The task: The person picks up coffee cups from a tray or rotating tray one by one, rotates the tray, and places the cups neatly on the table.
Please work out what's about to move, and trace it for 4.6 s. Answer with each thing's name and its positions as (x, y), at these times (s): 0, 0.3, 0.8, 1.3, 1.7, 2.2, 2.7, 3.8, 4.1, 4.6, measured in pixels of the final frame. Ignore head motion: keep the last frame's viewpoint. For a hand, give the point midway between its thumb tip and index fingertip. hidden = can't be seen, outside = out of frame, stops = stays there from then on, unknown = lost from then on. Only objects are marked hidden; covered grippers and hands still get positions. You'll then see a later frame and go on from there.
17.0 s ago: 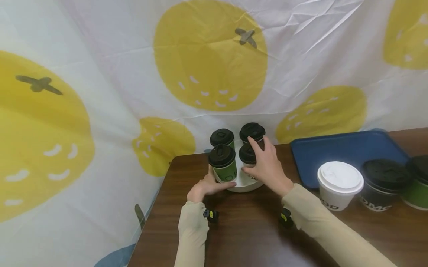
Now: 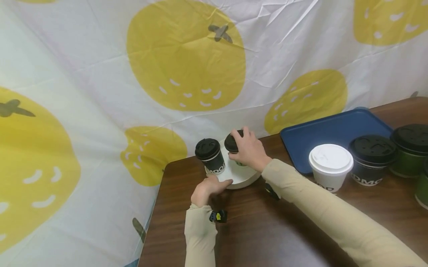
green coffee cup with black lid: (237, 148) (238, 147) (236, 158) (236, 161) (239, 158) (238, 158) (238, 160) (239, 158) (239, 157) (252, 154)
left hand: (216, 174) (222, 177) (224, 179) (226, 181) (221, 182) (222, 183) (225, 183) stops
right hand: (226, 143) (227, 143) (225, 153) (226, 156) (228, 153) (228, 154) (227, 156) (228, 154) (227, 151) (239, 149)

